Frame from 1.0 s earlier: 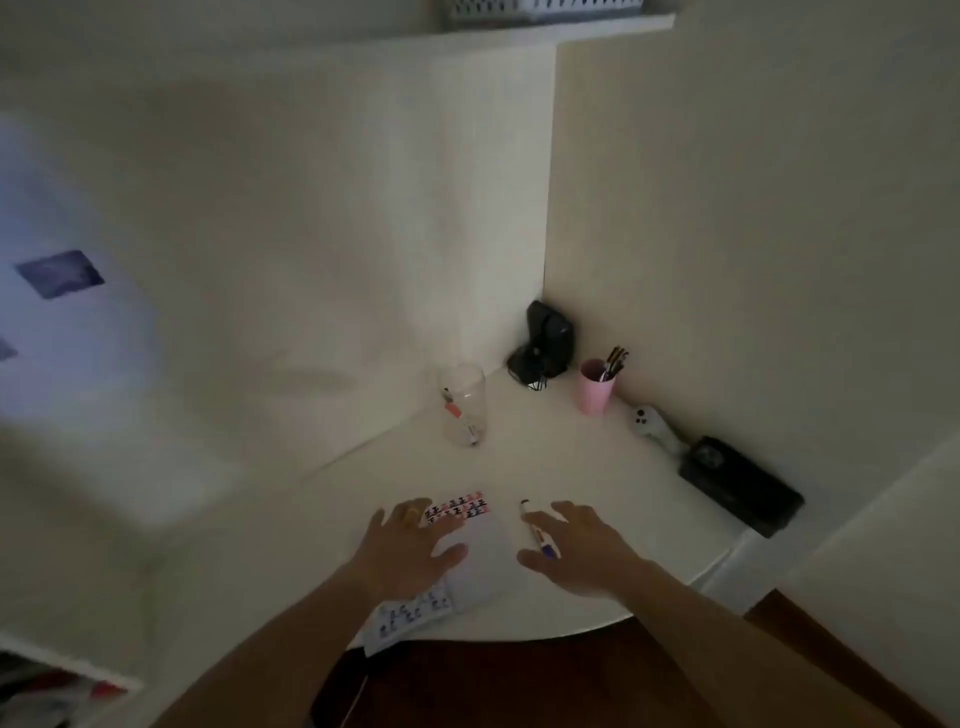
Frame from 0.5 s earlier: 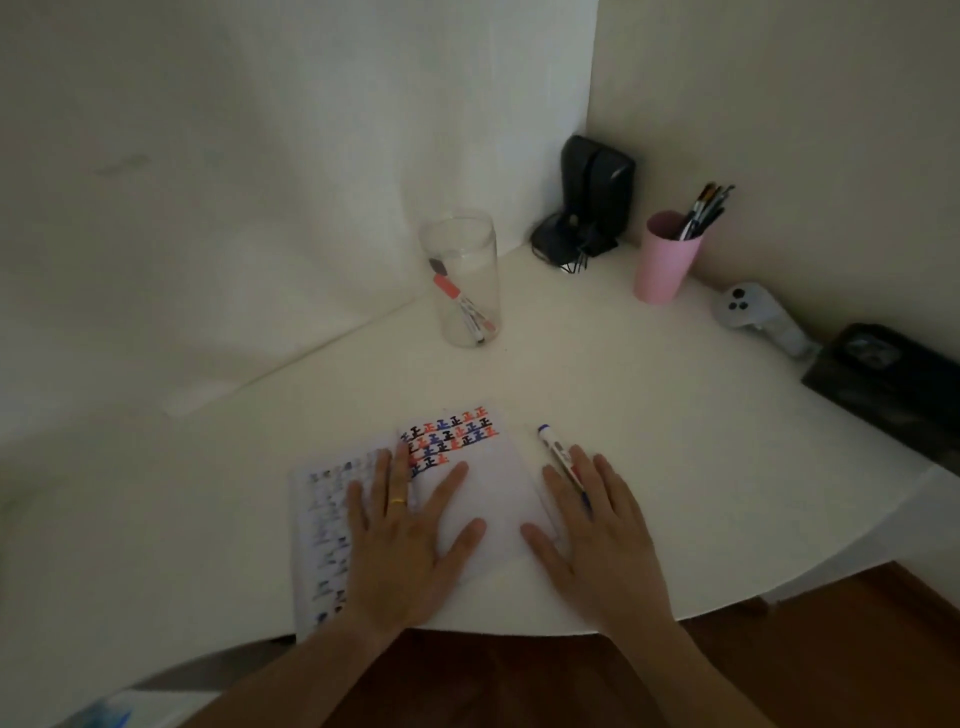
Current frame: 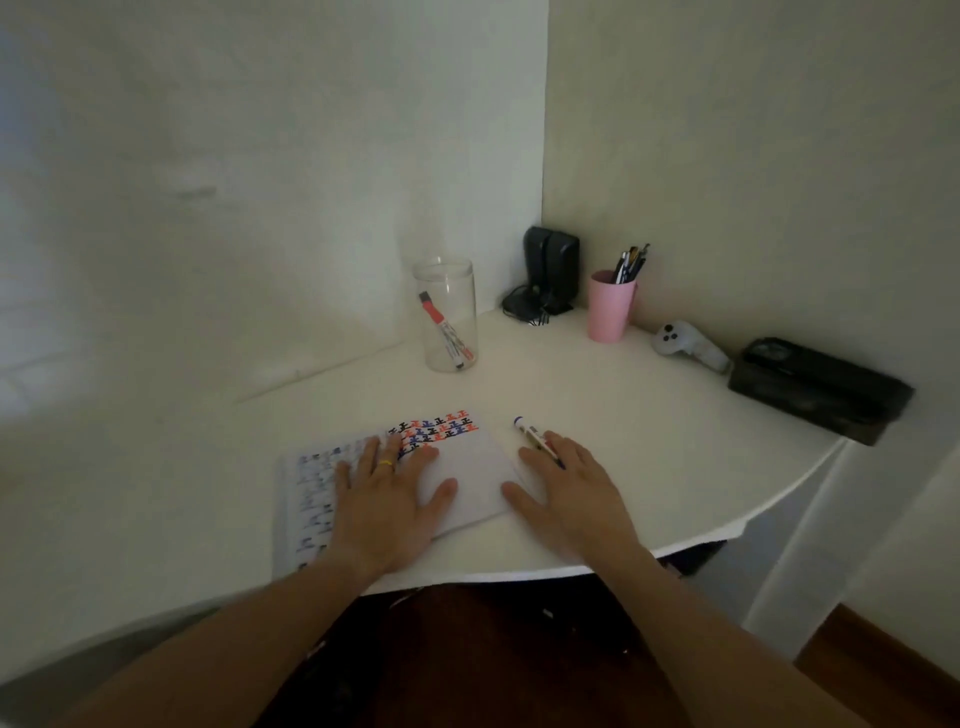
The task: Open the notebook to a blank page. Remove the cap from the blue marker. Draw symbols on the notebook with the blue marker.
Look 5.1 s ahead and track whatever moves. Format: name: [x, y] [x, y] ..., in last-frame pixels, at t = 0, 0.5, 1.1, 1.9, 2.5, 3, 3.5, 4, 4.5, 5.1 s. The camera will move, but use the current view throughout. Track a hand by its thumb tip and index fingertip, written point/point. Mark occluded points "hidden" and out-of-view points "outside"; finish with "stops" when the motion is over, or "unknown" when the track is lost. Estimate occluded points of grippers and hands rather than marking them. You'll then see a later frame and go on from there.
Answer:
white-barrelled blue marker: [537, 440] [537, 439] [458, 379] [463, 378] [454, 371] [452, 363] [499, 343] [500, 405] stops
blue marker cap: hidden hidden hidden [408, 394] [405, 405] [402, 399] [377, 393] [394, 425] stops
left hand: [451, 480]/[432, 449] [419, 516]/[419, 486] [416, 465]/[424, 470] [400, 414]/[398, 389] [408, 405]/[409, 398] [404, 386]/[395, 420] [381, 396]/[381, 399] [402, 425]/[402, 425] stops
right hand: [508, 483]/[525, 451] [533, 483]/[540, 494] [464, 393]/[454, 377] [434, 387]/[435, 378] [425, 373]/[423, 387] [422, 370]/[414, 383] [465, 348]/[456, 347] [457, 418]/[457, 418] [446, 424]/[446, 423] [454, 424]/[454, 424]

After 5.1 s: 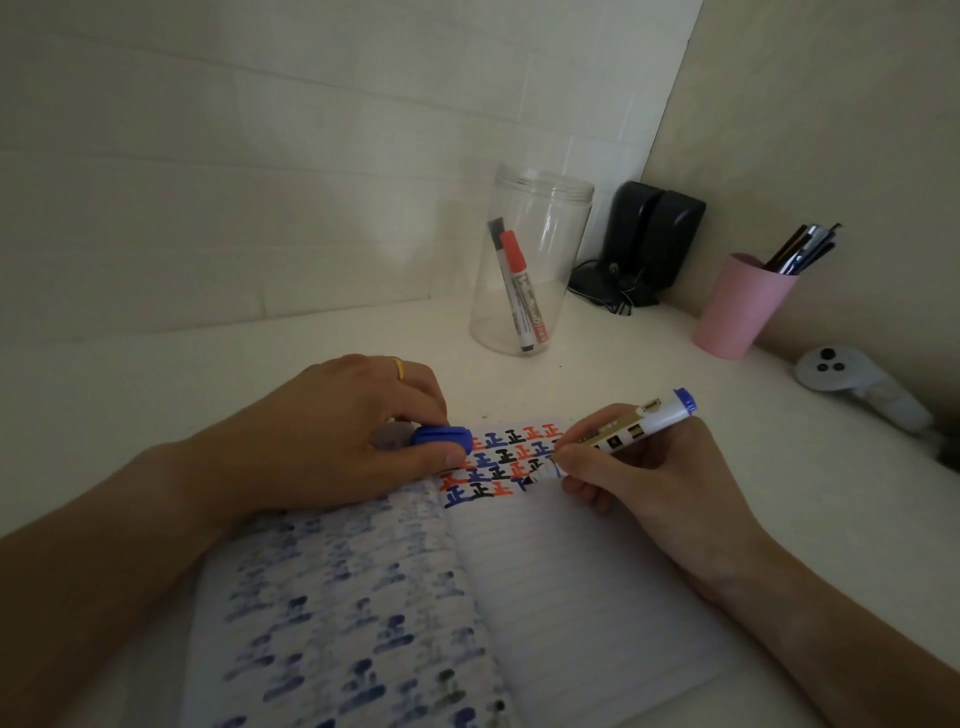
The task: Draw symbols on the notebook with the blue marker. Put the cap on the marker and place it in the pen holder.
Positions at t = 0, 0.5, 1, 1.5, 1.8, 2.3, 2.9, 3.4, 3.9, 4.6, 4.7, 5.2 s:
white-barrelled blue marker: [615, 435] [611, 441] [619, 433] [617, 355] [596, 352] [565, 359] [557, 375] [503, 459] [516, 448] [559, 208] [556, 240] [545, 276]
blue marker cap: [442, 440] [443, 441] [443, 440] [445, 436] [433, 377] [431, 366] [454, 386] [453, 366] [509, 360] [580, 148] [569, 172] [563, 226]
left hand: [470, 447]/[450, 451] [468, 449]/[449, 450] [465, 447]/[446, 451] [471, 441]/[448, 445] [451, 379]/[446, 390] [438, 373]/[449, 363] [474, 385]/[477, 398] [458, 356]/[435, 378] [440, 389]/[431, 405] [430, 381]/[418, 412] stops
right hand: [560, 456]/[563, 456] [552, 461]/[556, 459] [562, 458]/[565, 460] [578, 363]/[583, 372] [575, 342]/[563, 336] [570, 356]/[547, 354] [548, 382]/[525, 364] [486, 450]/[497, 415] [513, 401]/[504, 329] [579, 146]/[589, 122] [567, 157]/[571, 144] [578, 177]/[574, 187]

